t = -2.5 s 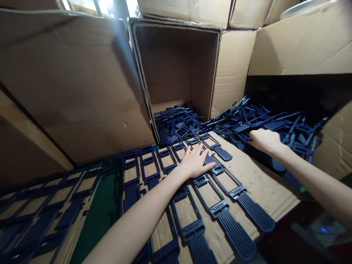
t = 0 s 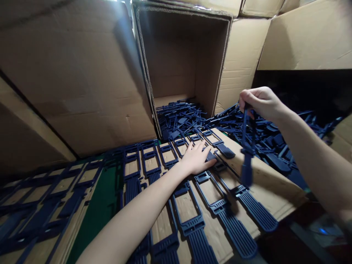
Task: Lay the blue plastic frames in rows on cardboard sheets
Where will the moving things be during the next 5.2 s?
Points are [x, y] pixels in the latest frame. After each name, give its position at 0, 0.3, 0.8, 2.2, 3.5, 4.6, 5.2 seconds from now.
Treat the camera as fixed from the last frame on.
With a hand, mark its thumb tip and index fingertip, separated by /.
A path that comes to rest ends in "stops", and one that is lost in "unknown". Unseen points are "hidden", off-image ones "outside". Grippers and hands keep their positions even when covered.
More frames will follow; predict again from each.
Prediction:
blue plastic frame with ribbed paddle: [248, 145] [253, 166] [252, 177] [253, 178] [256, 178] stops
blue plastic frame with ribbed paddle: hidden hidden hidden hidden hidden [168, 120] [217, 116]
right hand: [241, 92]/[242, 109] [220, 132]/[237, 132] [220, 141]/[225, 142] [242, 160]/[241, 158] [225, 135]/[226, 129] [171, 118]/[173, 117] [231, 116]/[228, 112]

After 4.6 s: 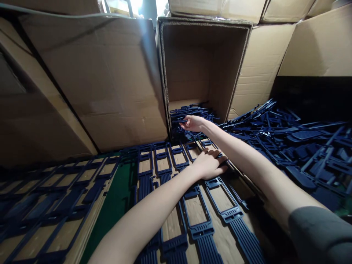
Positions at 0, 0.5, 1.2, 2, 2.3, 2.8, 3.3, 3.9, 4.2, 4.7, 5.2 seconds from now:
blue plastic frame with ribbed paddle: [181, 122] [232, 122] [255, 148] [245, 150] [245, 149] stops
blue plastic frame with ribbed paddle: hidden hidden hidden hidden hidden hidden [293, 164] [293, 160] [295, 161] [291, 182] [291, 184]
right hand: [184, 121]/[186, 120] [247, 122]/[245, 118] [268, 156]/[264, 151] [253, 158]/[249, 153] [253, 158]/[250, 153] [252, 156]/[249, 153] [267, 150]/[274, 153] [273, 142]/[275, 144] [282, 153]/[287, 156] [271, 171]/[276, 176] [272, 174]/[273, 177]

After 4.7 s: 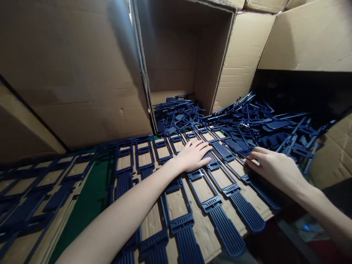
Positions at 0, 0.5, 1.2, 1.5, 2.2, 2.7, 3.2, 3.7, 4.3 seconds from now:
right hand: [247, 159]/[252, 164] [248, 162]/[249, 165] [245, 159]/[243, 155] [247, 160]/[245, 157] [244, 160]/[242, 156] [245, 160]/[239, 152] [244, 159]/[238, 154] [240, 156]/[234, 146] [221, 148]/[213, 138]

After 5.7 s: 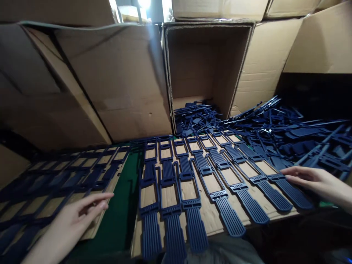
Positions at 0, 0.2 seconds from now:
left hand: [114, 201]/[113, 196] [130, 214]/[132, 204]

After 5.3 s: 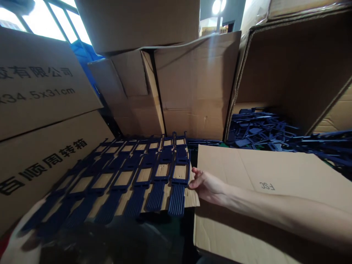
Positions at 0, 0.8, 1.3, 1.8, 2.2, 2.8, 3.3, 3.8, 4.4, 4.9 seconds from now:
blue plastic frame with ribbed paddle: [160, 180] [151, 182] [129, 179] hidden hidden hidden hidden hidden hidden hidden
blue plastic frame with ribbed paddle: [181, 147] [174, 151] [173, 152] hidden hidden hidden hidden hidden hidden hidden
blue plastic frame with ribbed paddle: [179, 183] [163, 182] [150, 183] [155, 180] [163, 176] [163, 176] hidden hidden hidden hidden
cardboard sheet with rows of blue frames: [124, 175] [123, 172] [126, 166] [129, 165] [133, 164] stops
blue plastic frame with ribbed paddle: hidden [200, 142] [200, 142] [204, 142] [207, 141] [205, 142] [201, 142] [202, 137] [201, 141] [201, 141]
right hand: [193, 189]/[195, 172] [177, 185]/[177, 172] [166, 186]/[168, 178] [193, 148]/[191, 146] [191, 151]/[191, 140] [194, 149]/[193, 140] [196, 144]/[195, 138] [202, 139]/[199, 135] [206, 143]/[201, 140] [207, 143]/[202, 141]

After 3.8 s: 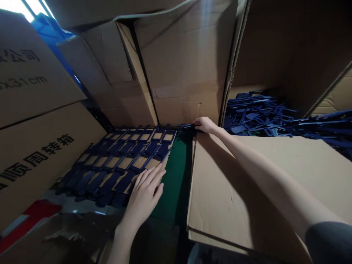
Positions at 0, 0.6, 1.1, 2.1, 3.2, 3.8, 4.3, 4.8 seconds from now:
blue plastic frame with ribbed paddle: [196, 127] [195, 131] [195, 131] [199, 129] [220, 156] [213, 163] [214, 164] [222, 164]
left hand: [161, 184]/[167, 172] [160, 180]/[170, 168] [160, 175]/[166, 164] [161, 175]/[166, 164] [197, 144]/[199, 135] [200, 140]/[197, 132] [198, 142]/[200, 132] [196, 143]/[198, 130]
right hand: [196, 128]/[193, 124] [200, 133]/[195, 130] [201, 133]/[196, 131] [206, 128]/[201, 126] [218, 142]/[217, 136] [212, 150]/[210, 146] [212, 149]/[204, 147] [215, 146]/[209, 143]

